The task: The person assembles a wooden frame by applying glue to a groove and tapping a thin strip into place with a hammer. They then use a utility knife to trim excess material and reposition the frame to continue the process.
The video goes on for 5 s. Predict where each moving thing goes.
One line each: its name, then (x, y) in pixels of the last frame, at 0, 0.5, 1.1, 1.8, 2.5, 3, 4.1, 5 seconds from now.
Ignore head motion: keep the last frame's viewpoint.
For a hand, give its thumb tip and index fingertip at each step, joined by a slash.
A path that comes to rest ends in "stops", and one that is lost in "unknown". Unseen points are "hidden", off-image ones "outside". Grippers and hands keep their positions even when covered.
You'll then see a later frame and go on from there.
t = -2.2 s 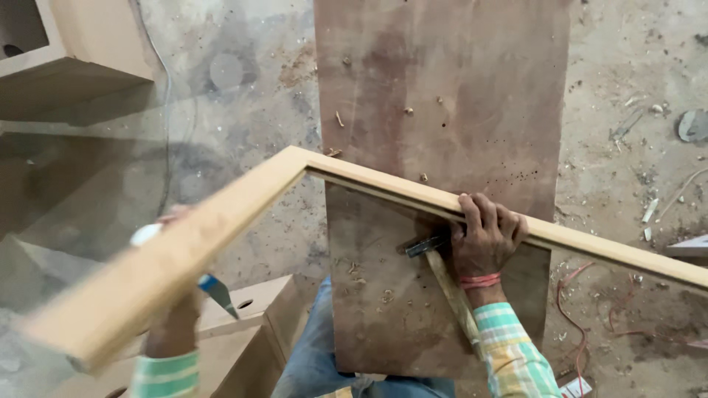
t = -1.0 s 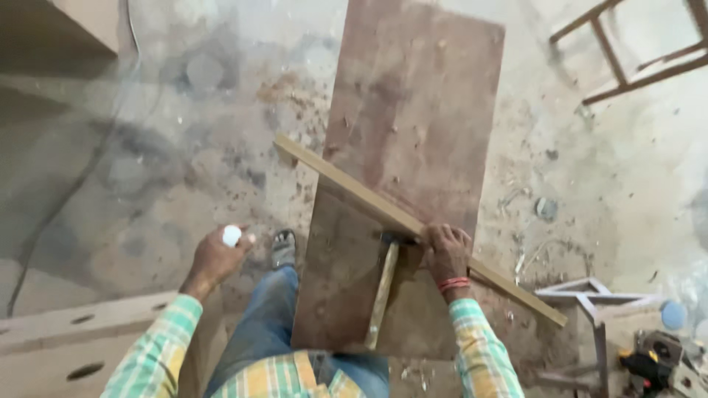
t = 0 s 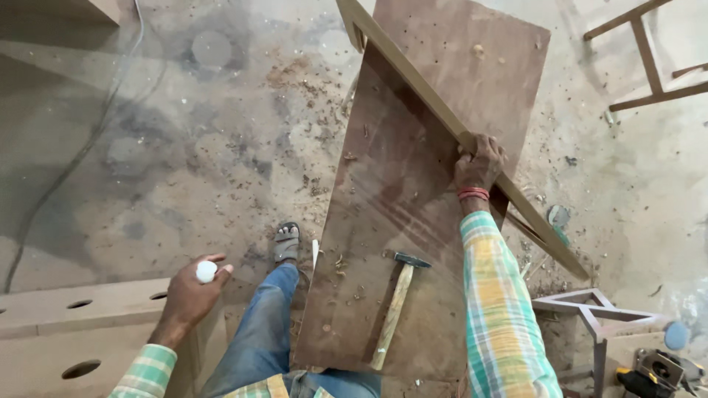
U-shaped grooved wooden frame: (459, 133) (387, 226) (423, 228) (432, 240) (477, 273) (483, 270) (477, 264) (492, 222)
knife with white and blue handle: (206, 271) (216, 224) (152, 252) (149, 278) (291, 230) (306, 216) (256, 215) (445, 273)
left hand: (238, 259)/(230, 248) (244, 214)/(217, 186) (194, 261)/(184, 254) (195, 203)/(227, 179) (339, 130)/(347, 163) (312, 101)/(324, 144) (286, 219)/(284, 177) (446, 148)/(406, 102)
right hand: (465, 131)/(465, 112) (397, 220)/(394, 207) (456, 253)/(450, 254) (410, 240)/(428, 218) (472, 272)/(476, 254) (478, 288)/(478, 260) (403, 284)/(398, 281) (444, 295)/(452, 261)

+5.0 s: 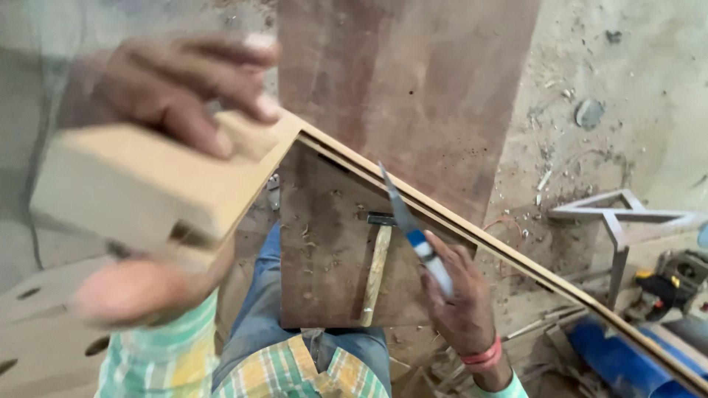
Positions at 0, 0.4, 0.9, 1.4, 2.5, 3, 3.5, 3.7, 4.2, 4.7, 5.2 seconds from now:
U-shaped grooved wooden frame: (448, 219) (426, 221) (376, 193) (419, 222) (254, 143) (347, 174) (415, 209) (451, 223) (441, 198) (454, 210) (455, 203)
knife with white and blue handle: (420, 243) (420, 226) (412, 197) (438, 223) (370, 170) (373, 177) (413, 214) (354, 174) (354, 177) (396, 226) (416, 216)
left hand: (152, 312)/(217, 94) (121, 276)/(239, 142) (126, 256)/(239, 133) (100, 224)/(221, 124) (189, 237)/(238, 148) (194, 251)/(239, 156) (88, 323)/(198, 160) (65, 333)/(202, 161) (97, 335)/(178, 168) (12, 347)/(170, 167) (169, 245)/(178, 145)
right hand: (421, 269)/(427, 230) (433, 238)/(429, 224) (421, 209)/(421, 199) (449, 232)/(450, 233) (397, 186)/(402, 205) (392, 187)/(391, 186) (413, 219)/(404, 199) (371, 189)/(365, 171) (367, 193)/(362, 176) (406, 237)/(393, 210) (431, 231)/(424, 215)

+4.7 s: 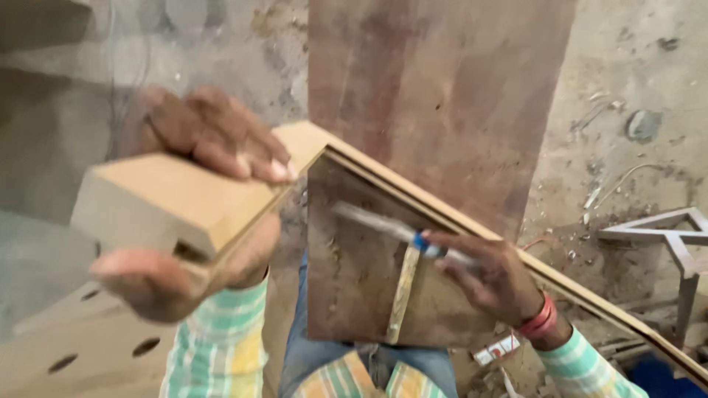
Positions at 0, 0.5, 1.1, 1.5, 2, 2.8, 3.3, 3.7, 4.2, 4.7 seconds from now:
U-shaped grooved wooden frame: (470, 224) (477, 214) (467, 184) (470, 180) (419, 145) (480, 221) (449, 208) (458, 214) (444, 207) (425, 193)
knife with white and blue handle: (420, 241) (443, 231) (438, 221) (425, 214) (414, 210) (423, 224) (436, 222) (440, 226) (420, 206) (413, 208)
left hand: (87, 323)/(212, 183) (205, 245)/(219, 164) (189, 192)/(222, 207) (267, 192)/(234, 190) (225, 127)/(230, 138) (64, 342)/(209, 176) (241, 256)/(215, 138) (202, 264)/(217, 140) (50, 334)/(223, 175) (142, 323)/(196, 126)
right hand: (430, 252)/(418, 225) (458, 247)/(452, 231) (429, 223)/(425, 207) (413, 215)/(411, 197) (408, 216)/(402, 199) (435, 248)/(429, 225) (438, 230)/(432, 222) (433, 222)/(428, 210) (435, 222)/(431, 211) (408, 206)/(406, 193)

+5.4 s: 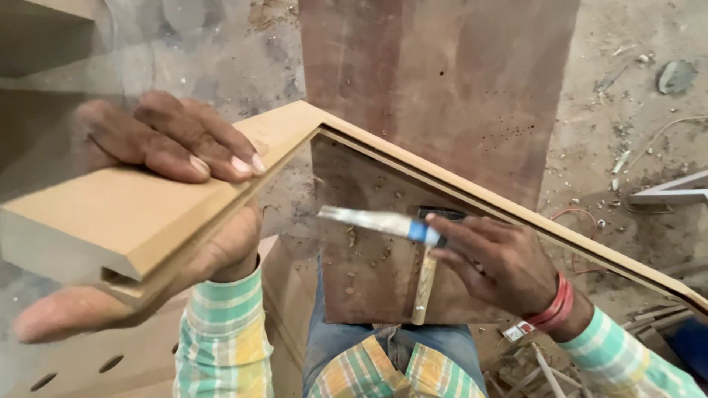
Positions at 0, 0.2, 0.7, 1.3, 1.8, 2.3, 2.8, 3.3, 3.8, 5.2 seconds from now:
U-shaped grooved wooden frame: (481, 196) (493, 195) (484, 177) (504, 182) (501, 184) (444, 155) (446, 153) (446, 127) (511, 201) (543, 234)
knife with white and blue handle: (418, 230) (444, 196) (376, 154) (459, 203) (460, 201) (396, 172) (378, 163) (381, 168) (431, 215) (396, 162)
left hand: (66, 347)/(170, 173) (116, 287)/(182, 153) (175, 295)/(178, 189) (201, 254)/(190, 186) (182, 255)/(183, 157) (214, 136)/(202, 139) (177, 182)/(203, 183) (218, 208)/(221, 120) (75, 303)/(198, 159) (61, 280)/(209, 150)
right hand: (436, 248)/(430, 207) (453, 220)/(456, 194) (391, 176)/(379, 142) (464, 222)/(461, 198) (448, 208)/(441, 181) (420, 199)/(411, 171) (396, 191)/(396, 162) (394, 191)/(393, 168) (442, 244)/(434, 209) (403, 177)/(404, 163)

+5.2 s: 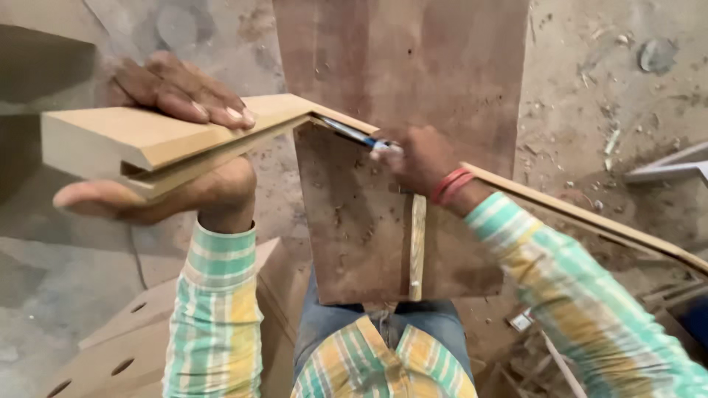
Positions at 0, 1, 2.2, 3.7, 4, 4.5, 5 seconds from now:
U-shaped grooved wooden frame: (487, 178) (422, 144) (484, 157) (488, 186) (490, 197) (531, 175) (500, 194)
knife with white and blue handle: (372, 143) (422, 168) (361, 150) (370, 237) stops
left hand: (59, 224)/(185, 122) (96, 300)/(194, 156) (51, 290)/(170, 146) (109, 325)/(186, 244) (178, 330)/(189, 266) (215, 240)/(193, 217) (192, 231)/(164, 213)
right hand: (380, 157)/(382, 144) (434, 188)/(429, 165) (378, 165)/(374, 144) (468, 220)/(481, 180) (526, 202)/(528, 179) outside outside

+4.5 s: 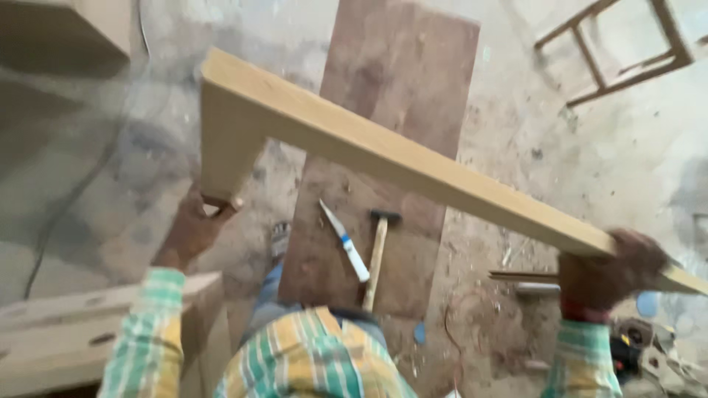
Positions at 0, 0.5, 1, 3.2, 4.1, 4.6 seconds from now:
U-shaped grooved wooden frame: (465, 188) (456, 167) (426, 167) (321, 139) (364, 146) (320, 129)
left hand: (244, 200)/(231, 181) (253, 174)/(236, 159) (215, 208)/(213, 196) (363, 113)/(338, 116) (372, 135)/(361, 118) (311, 125)/(308, 126)
right hand: (588, 226)/(602, 235) (669, 224)/(687, 238) (680, 226)/(679, 236) (389, 197)/(390, 180) (437, 255)/(438, 270) (467, 240)/(454, 255)

